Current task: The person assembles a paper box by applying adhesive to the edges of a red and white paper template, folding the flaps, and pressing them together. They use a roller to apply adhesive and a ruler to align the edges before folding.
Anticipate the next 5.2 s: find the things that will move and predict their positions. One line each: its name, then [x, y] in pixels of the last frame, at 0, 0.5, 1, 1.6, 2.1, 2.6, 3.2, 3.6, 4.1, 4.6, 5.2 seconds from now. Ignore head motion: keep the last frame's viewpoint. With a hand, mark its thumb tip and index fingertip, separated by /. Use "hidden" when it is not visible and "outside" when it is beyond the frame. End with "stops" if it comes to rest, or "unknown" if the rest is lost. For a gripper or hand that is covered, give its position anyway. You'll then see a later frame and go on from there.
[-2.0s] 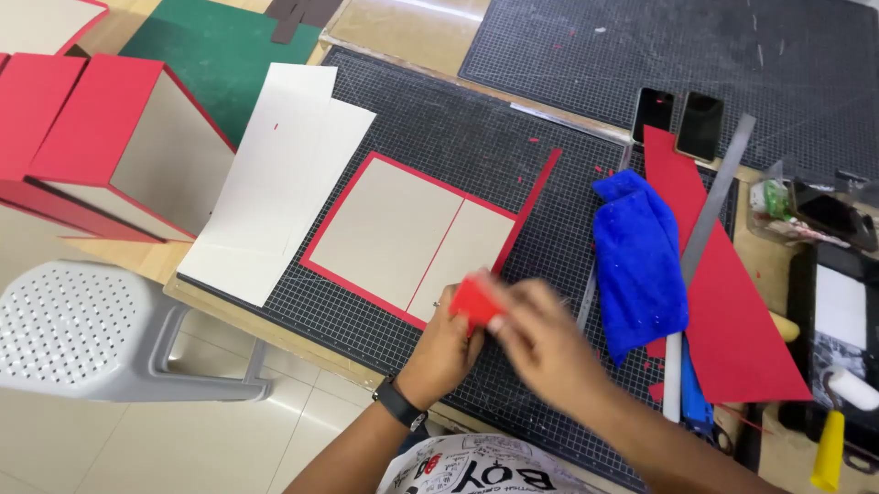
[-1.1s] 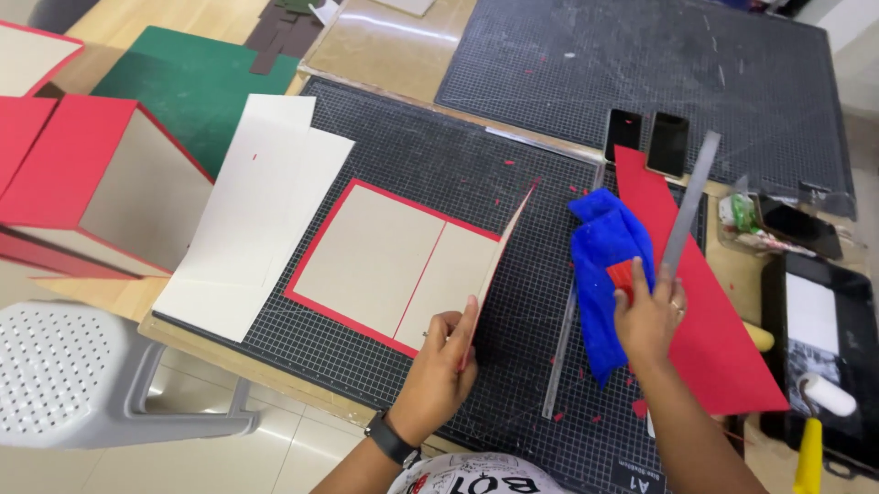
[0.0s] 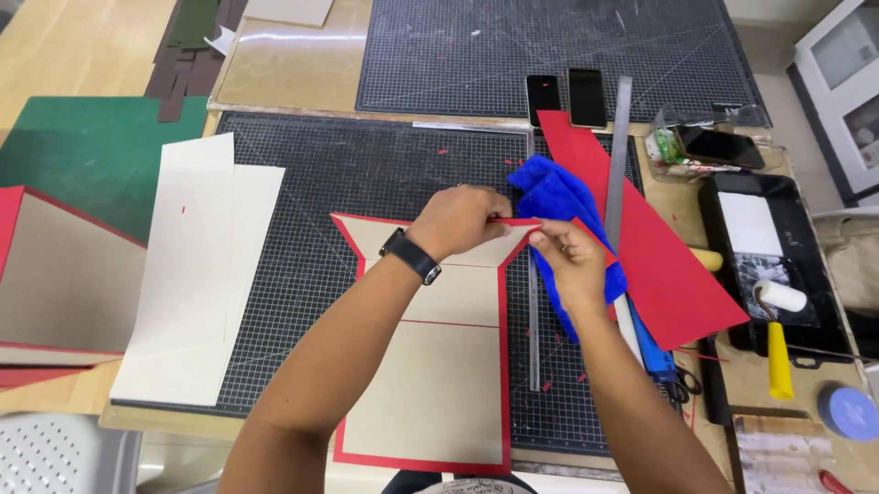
red-edged cardboard box template: [433, 318] [439, 315] [439, 311] [436, 310] [437, 311] [438, 319] [440, 325] [427, 314] [408, 314] [399, 309] [394, 306]
left hand: [503, 228]/[506, 220] [524, 220]/[524, 218] [528, 219]/[530, 217] [527, 220]/[532, 220] [545, 216]/[534, 214] [537, 211]/[534, 202] [553, 204]/[554, 209] [467, 167]/[492, 125] [337, 202]/[333, 190] [326, 206]/[326, 191] [326, 197]/[330, 190]
right hand: [534, 236]/[537, 219] [537, 227]/[546, 220] [540, 228]/[547, 222] [540, 229]/[540, 221] [529, 224]/[527, 223] [528, 226]/[530, 225] [538, 233]/[533, 236] [525, 225]/[528, 219] [377, 218]/[370, 177] [362, 196]/[364, 201] [357, 199]/[358, 203]

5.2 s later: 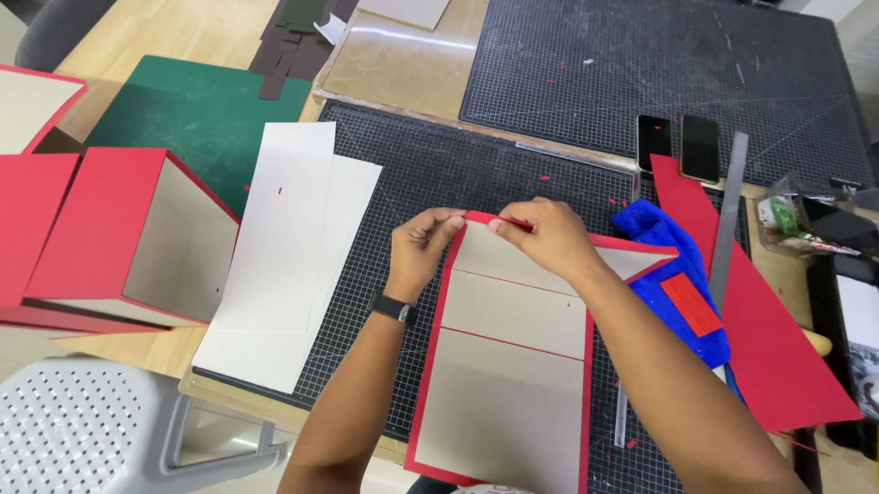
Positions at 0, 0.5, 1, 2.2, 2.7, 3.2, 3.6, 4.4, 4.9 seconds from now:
red-edged cardboard box template: [514, 339] [512, 337] [510, 335] [511, 337] [523, 336] [530, 325] [560, 335] [593, 352] [584, 343]
glue roller with yellow handle: [874, 398] [874, 398] [874, 398] [874, 398] [874, 398] [874, 398] [874, 398] [857, 363] outside
left hand: [463, 216]/[466, 209] [461, 225]/[463, 216] [460, 225]/[461, 218] [482, 231]/[475, 207] [502, 206]/[486, 215] [543, 174]/[518, 175] [612, 228]/[597, 192] [622, 244]/[599, 211] [606, 247]/[589, 219]
right hand: [494, 224]/[491, 228] [495, 226]/[491, 230] [496, 226]/[493, 231] [497, 223]/[495, 223] [547, 242]/[553, 203] [574, 234]/[583, 192] [850, 355]/outside [876, 384]/[876, 368] outside

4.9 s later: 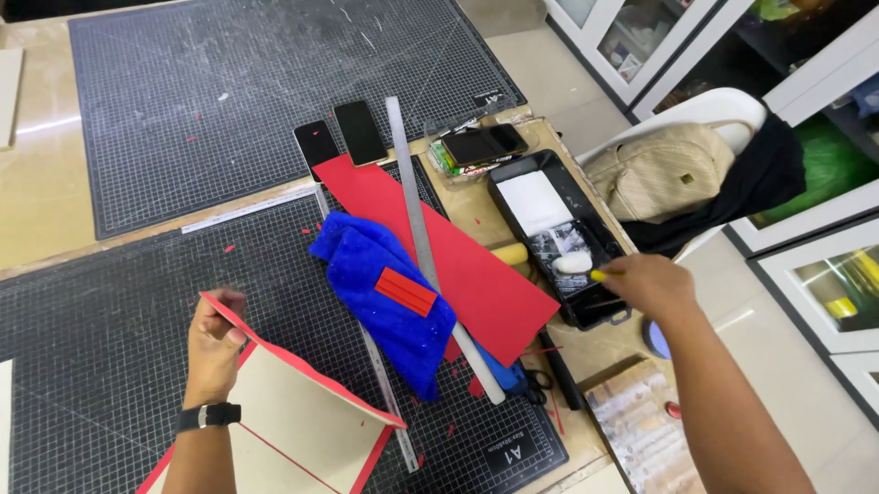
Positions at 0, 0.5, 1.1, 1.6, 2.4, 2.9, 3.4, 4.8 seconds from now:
red-edged cardboard box template: [288, 436] [291, 433] [299, 436] [290, 444] [279, 476] outside outside outside
glue roller with yellow handle: [595, 274] [573, 243] [580, 248] [586, 259] [608, 270] [463, 374] [440, 397] [468, 402]
left hand: [238, 334]/[237, 294] [256, 322]/[245, 305] [284, 331]/[264, 314] [282, 326]/[255, 312] [266, 339]/[245, 325] [250, 340]/[180, 367] [227, 371]/[138, 403] [191, 402]/[137, 405]
right hand: [608, 277]/[605, 270] [581, 252]/[580, 243] [588, 255]/[587, 248] [588, 259]/[597, 257] [614, 275]/[622, 274] [504, 393]/[479, 363] [480, 408]/[448, 377] [510, 421]/[482, 389]

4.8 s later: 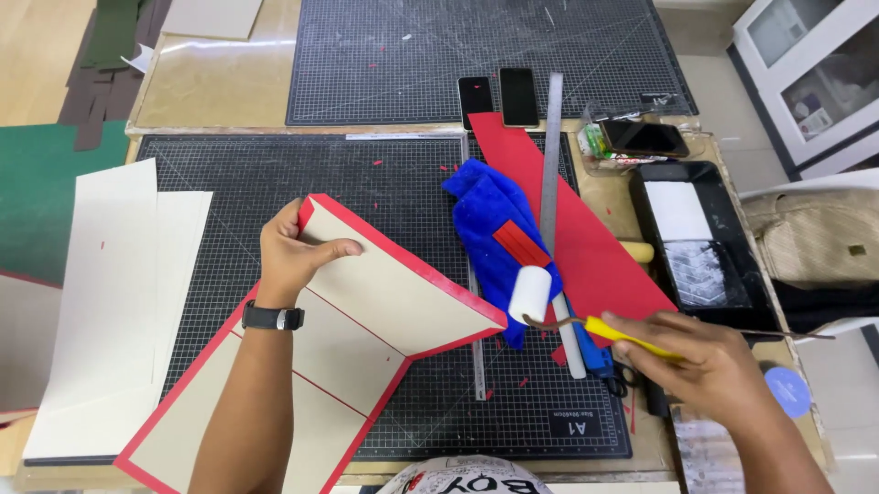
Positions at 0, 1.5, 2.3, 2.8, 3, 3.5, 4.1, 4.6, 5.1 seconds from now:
red-edged cardboard box template: [323, 354] [327, 360] [316, 351] [311, 339] [317, 344] [311, 344] [316, 346] [313, 344] [308, 348]
glue roller with yellow handle: [591, 324] [545, 344] [533, 320] [517, 295] [481, 268] [498, 282] [486, 244] [515, 299] [517, 325]
left hand: [361, 247]/[325, 234] [370, 248]/[336, 230] [390, 252]/[321, 242] [392, 241]/[366, 235] [396, 235]/[403, 221] [399, 242]/[399, 231] [416, 248]/[422, 228] [393, 242]/[390, 233] [373, 236]/[372, 222]
right hand: [625, 354]/[610, 316] [582, 368]/[564, 332] [570, 347]/[549, 305] [552, 323]/[537, 285] [515, 297]/[501, 257] [534, 313]/[516, 267] [519, 276]/[511, 234] [550, 331]/[533, 290] [553, 358]/[537, 320]

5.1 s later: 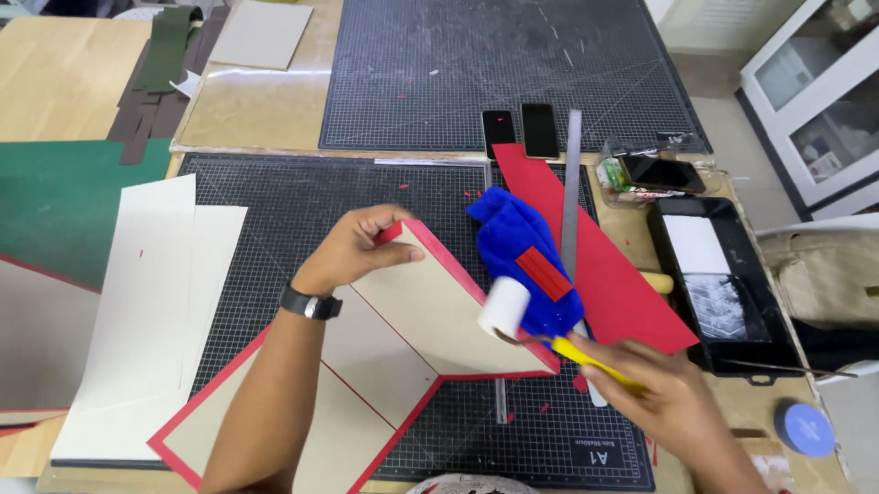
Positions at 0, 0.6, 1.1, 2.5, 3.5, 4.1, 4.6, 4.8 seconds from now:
red-edged cardboard box template: [357, 357] [377, 376] [376, 373] [396, 361] [406, 367] [416, 376] [409, 372] [404, 372]
glue roller with yellow handle: [556, 344] [526, 349] [582, 362] [629, 380] [622, 383] [761, 354] [735, 347] [735, 347]
left hand: [422, 254]/[422, 241] [396, 252]/[397, 242] [408, 241]/[411, 230] [455, 287]/[464, 287] [472, 304]/[478, 301] [466, 302]/[473, 302] [451, 301]/[455, 285] [457, 320]/[450, 249]
right hand: [591, 378]/[577, 340] [560, 379]/[540, 343] [622, 392]/[598, 349] [677, 428]/[654, 368] [657, 418]/[640, 377] [769, 379]/[779, 359] [545, 396]/[557, 342] [489, 366]/[490, 348]

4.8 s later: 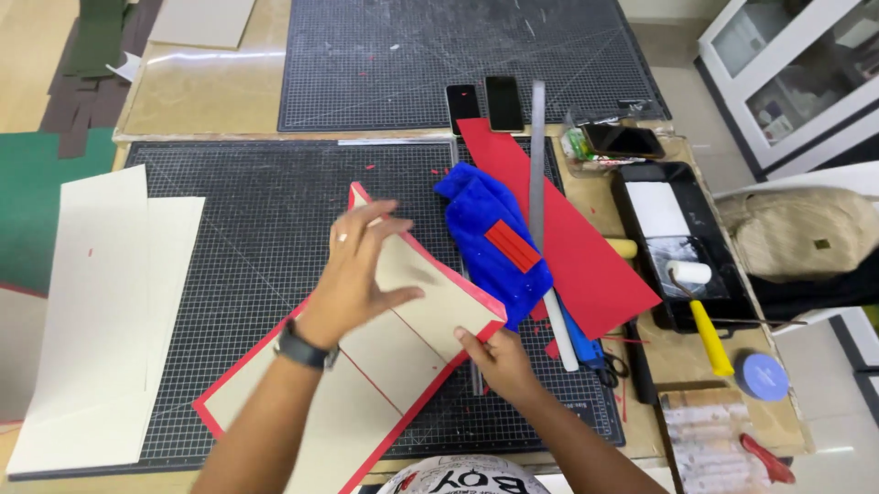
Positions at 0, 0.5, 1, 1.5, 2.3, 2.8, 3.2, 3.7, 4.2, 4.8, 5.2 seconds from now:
red-edged cardboard box template: [378, 354] [340, 281] [323, 249] [321, 254] [323, 255] [322, 258] [316, 261] [305, 264] [297, 264] [295, 262] [301, 276]
small orange-red scraper: [512, 246] [512, 246] [512, 246] [512, 246] [512, 244] [432, 234] [446, 180] [339, 278] [249, 325] [253, 327] [391, 221]
left hand: [424, 297]/[410, 224] [379, 311]/[299, 283] [293, 283]/[227, 266] [295, 286]/[230, 287] [294, 293]/[243, 294] [293, 290]/[245, 292] [299, 295]/[251, 296] [293, 294]/[248, 292] [328, 321]/[253, 273] [317, 321]/[256, 269] [312, 326]/[242, 275]
right hand: [463, 342]/[463, 324] [399, 359]/[401, 305] [397, 199]/[406, 181] [414, 205]/[425, 207] [513, 258]/[533, 239] [438, 247]/[450, 207] [459, 199]/[452, 158] [357, 283]/[356, 237] [275, 335]/[265, 286] [274, 333]/[284, 282] [409, 229]/[419, 189]

